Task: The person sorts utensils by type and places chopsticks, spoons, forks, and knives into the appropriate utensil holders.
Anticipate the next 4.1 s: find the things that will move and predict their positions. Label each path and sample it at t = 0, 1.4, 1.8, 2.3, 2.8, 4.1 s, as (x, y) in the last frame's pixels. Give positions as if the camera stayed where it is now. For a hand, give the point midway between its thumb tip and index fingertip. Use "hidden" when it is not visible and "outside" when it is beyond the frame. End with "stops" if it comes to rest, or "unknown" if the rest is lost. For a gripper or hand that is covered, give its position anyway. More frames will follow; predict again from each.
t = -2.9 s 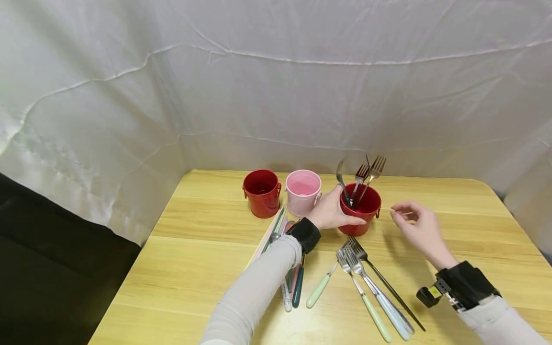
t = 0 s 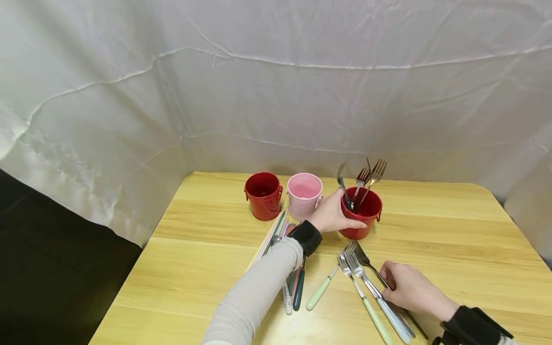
dark metal fork: (386, 285) (398, 280) (401, 263) (407, 231) (410, 197) (387, 169)
right hand: (385, 286) (395, 279) (400, 263) (406, 233) (406, 206) (386, 173)

